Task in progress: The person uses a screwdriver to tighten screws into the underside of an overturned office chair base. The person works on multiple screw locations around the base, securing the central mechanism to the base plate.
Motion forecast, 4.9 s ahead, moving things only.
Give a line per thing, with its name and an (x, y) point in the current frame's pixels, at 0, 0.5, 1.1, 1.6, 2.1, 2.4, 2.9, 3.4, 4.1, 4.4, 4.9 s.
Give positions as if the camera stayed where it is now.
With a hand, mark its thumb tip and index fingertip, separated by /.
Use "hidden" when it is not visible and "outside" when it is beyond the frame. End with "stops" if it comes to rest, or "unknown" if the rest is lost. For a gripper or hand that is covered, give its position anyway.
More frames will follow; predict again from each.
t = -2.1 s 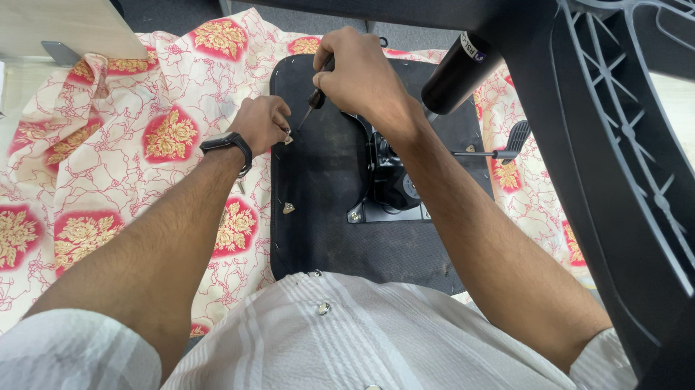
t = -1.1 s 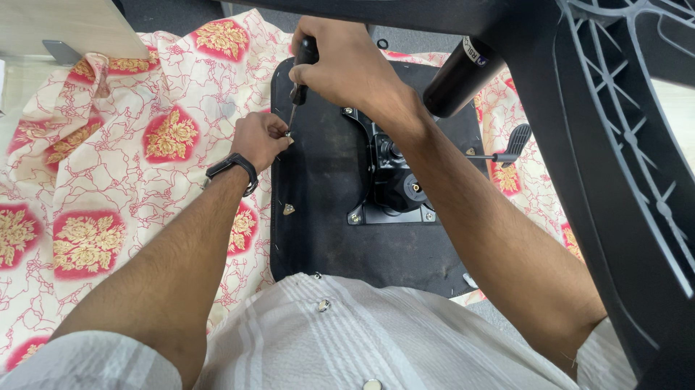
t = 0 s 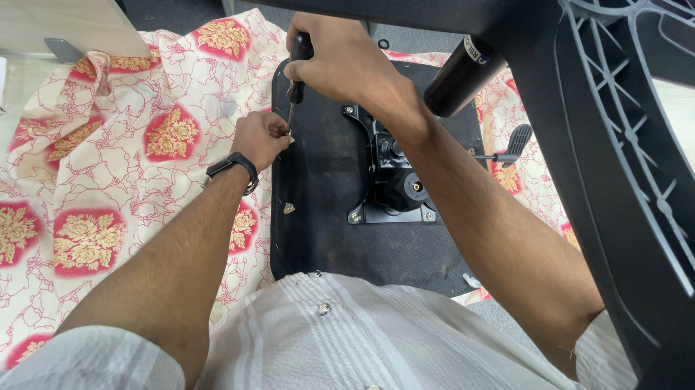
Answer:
black-handled screwdriver: (295, 92) (294, 92) (288, 92) (284, 87) (282, 92) (283, 102) (283, 109) (282, 115) (323, 79) (327, 91) (328, 96)
left hand: (288, 139)/(285, 130) (287, 140)/(284, 131) (290, 139)/(284, 133) (291, 136)/(288, 130) (289, 135)/(286, 129) (291, 137)/(287, 130) (289, 134)/(287, 134) (291, 140)/(290, 135) (288, 139)/(287, 134) (284, 139)/(287, 132) (293, 125)/(285, 131)
right hand: (292, 70)/(300, 52) (290, 69)/(300, 52) (273, 67)/(289, 41) (273, 64)/(274, 42) (269, 53)/(294, 56) (278, 82)/(280, 59) (273, 64)/(289, 67) (278, 83)/(282, 79) (329, 49)/(350, 53) (337, 64)/(357, 76) (337, 73)/(354, 89)

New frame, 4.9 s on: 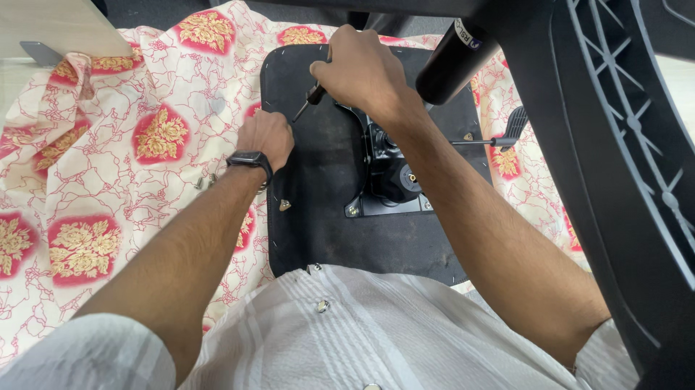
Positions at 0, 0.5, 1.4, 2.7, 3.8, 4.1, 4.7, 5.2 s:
black-handled screwdriver: (316, 93) (316, 100) (309, 105) (295, 95) (272, 97) (269, 95) stops
left hand: (285, 124)/(277, 131) (265, 132)/(264, 128) (276, 130)/(273, 121) (282, 136)/(279, 124) stops
right hand: (323, 69)/(341, 84) (319, 77)/(340, 85) (313, 87)/(331, 87) (297, 72)/(314, 68) (245, 62)/(272, 61) (263, 63)/(275, 52) (240, 63)/(249, 47) (243, 65)/(240, 49)

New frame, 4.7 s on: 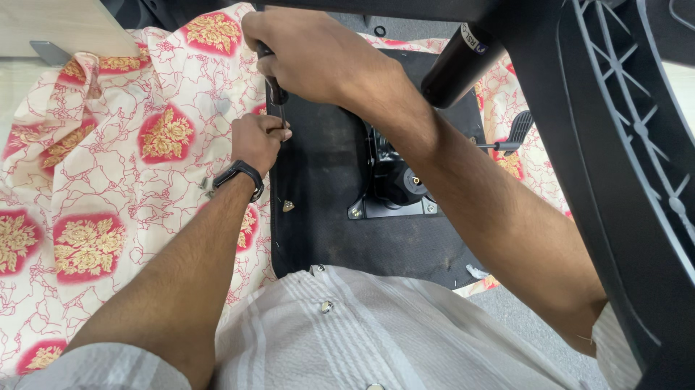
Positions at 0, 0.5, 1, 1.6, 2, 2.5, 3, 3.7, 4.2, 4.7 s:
right hand: (253, 59)/(262, 43) (256, 62)/(253, 45) (250, 47)/(281, 45) (256, 50)/(289, 42) (268, 59)/(262, 43) (265, 74)/(261, 51) (265, 72)/(260, 51) (266, 63)/(282, 50) (266, 56)/(285, 46) (262, 66)/(297, 62)

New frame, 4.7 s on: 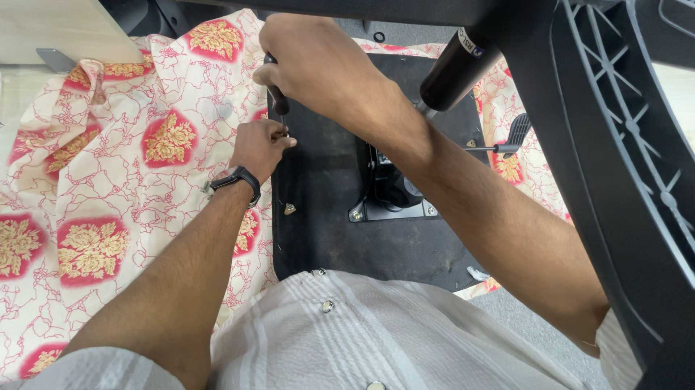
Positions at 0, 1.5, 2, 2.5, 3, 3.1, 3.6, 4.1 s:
right hand: (261, 74)/(296, 70) (264, 70)/(263, 54) (259, 80)/(260, 59) (259, 74)/(265, 53) (259, 74)/(266, 51) (251, 67)/(273, 47) (256, 69)/(275, 51) (263, 77)/(289, 60)

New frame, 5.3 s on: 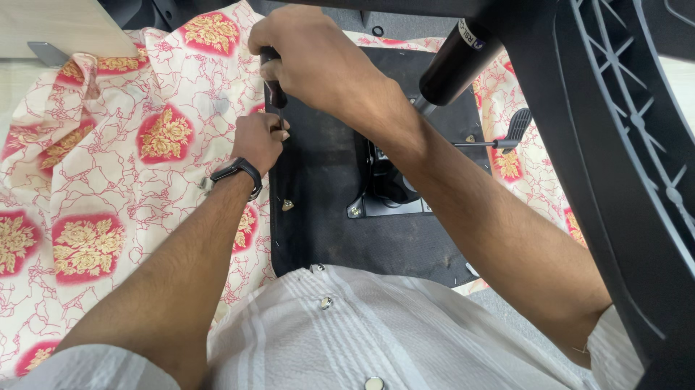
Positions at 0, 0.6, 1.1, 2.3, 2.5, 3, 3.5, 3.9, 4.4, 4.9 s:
right hand: (256, 67)/(258, 45) (258, 68)/(277, 45) (255, 65)/(280, 42) (259, 69)/(261, 34) (262, 66)/(272, 37) (264, 57)/(263, 29) (277, 55)/(283, 37) (269, 48)/(276, 29) (269, 50)/(270, 31) (269, 57)/(271, 36)

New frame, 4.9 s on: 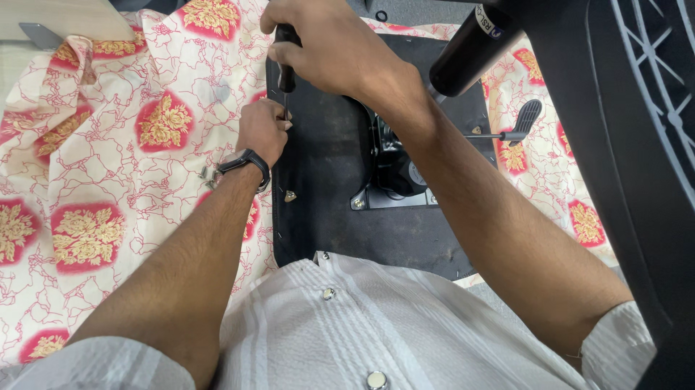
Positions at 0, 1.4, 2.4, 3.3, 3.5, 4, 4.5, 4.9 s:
right hand: (273, 48)/(276, 26) (277, 51)/(279, 23) (275, 63)/(281, 31) (277, 58)/(301, 38) (276, 56)/(277, 25) (277, 58)/(280, 21) (269, 58)/(269, 21) (278, 64)/(292, 39)

